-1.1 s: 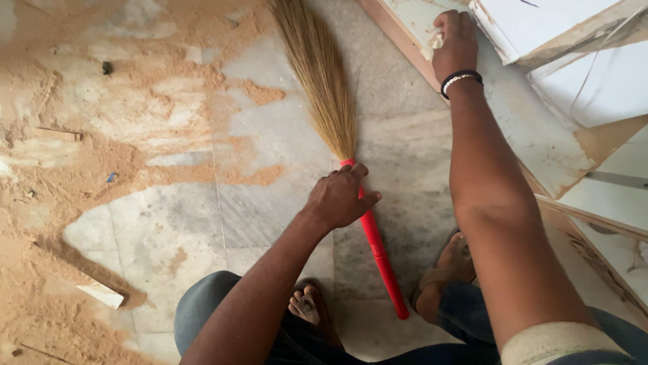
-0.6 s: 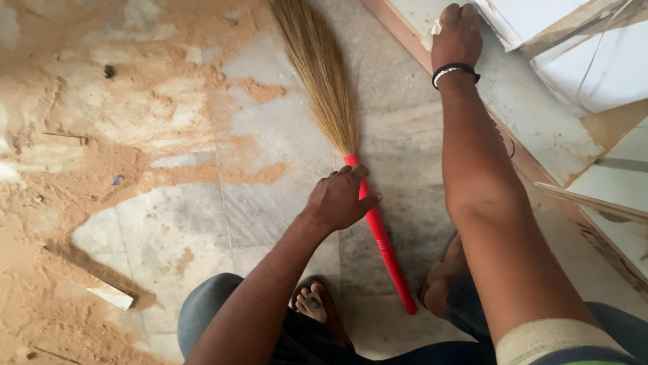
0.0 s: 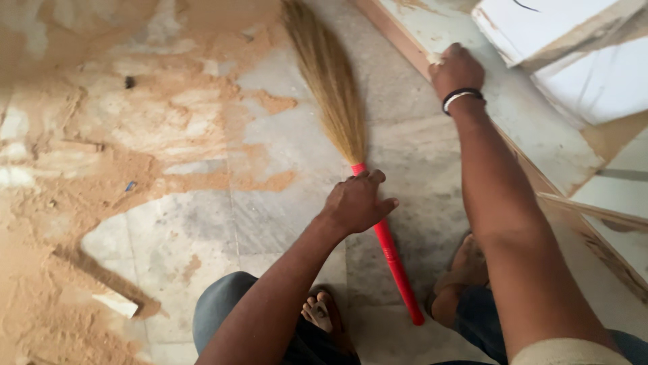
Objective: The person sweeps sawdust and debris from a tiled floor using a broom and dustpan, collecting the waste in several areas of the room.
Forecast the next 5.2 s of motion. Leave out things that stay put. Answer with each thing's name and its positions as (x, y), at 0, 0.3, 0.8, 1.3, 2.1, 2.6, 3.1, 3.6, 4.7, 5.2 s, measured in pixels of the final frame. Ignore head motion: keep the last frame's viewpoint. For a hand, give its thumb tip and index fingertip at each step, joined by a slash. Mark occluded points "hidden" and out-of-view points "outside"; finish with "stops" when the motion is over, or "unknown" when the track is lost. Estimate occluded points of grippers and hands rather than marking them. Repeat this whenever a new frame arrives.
grass broom with red handle: (357, 165) (357, 165) (357, 165) (357, 165) (332, 146) (337, 114) (362, 84) (305, 129) (252, 72) (215, 153)
small white scrap: (435, 61) (421, 103) (415, 114) (405, 131) (425, 150) (417, 151) (427, 153) hidden hidden hidden
left hand: (394, 204)/(379, 180) (415, 200)/(395, 165) (409, 121)/(412, 115) (414, 131)/(418, 127) (446, 144)/(438, 151) (440, 147)/(429, 151) (450, 152)/(437, 162) (436, 142)/(445, 141) (456, 115)/(462, 105) (416, 126)/(422, 123)
right hand: (434, 65)/(446, 57) (419, 104)/(426, 100) (408, 141)/(396, 132) (446, 131)/(417, 115) (318, 241)/(325, 239) (335, 206)/(336, 218) (353, 181)/(347, 193) (328, 208)/(326, 222) (333, 126)/(333, 143) (265, 208)/(272, 218)

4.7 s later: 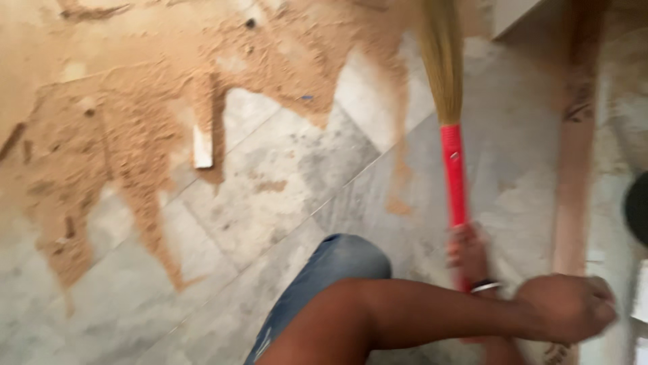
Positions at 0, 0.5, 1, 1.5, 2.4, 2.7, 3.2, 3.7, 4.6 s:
grass broom with red handle: (450, 127) (362, 138) (376, 123) (455, 206) (264, 150) (271, 200) (337, 90) (354, 80) (460, 133)
small white scrap: hidden hidden hidden (401, 205) hidden hidden (309, 129) hidden hidden
left hand: (607, 314)/(605, 310) (593, 295)/(577, 293) (570, 268)/(551, 274) (409, 221)/(410, 182) (255, 193)/(244, 194) (251, 236)/(241, 235) (310, 129)/(306, 130) (298, 151)/(299, 144) outside/(381, 8)
right hand: (466, 215)/(453, 224) (364, 209)/(355, 219) (380, 202)/(372, 215) (353, 241)/(353, 233) (450, 248)/(450, 253) (436, 233)/(440, 238) (366, 124)/(352, 130) (325, 117)/(316, 129) (505, 172)/(504, 164)

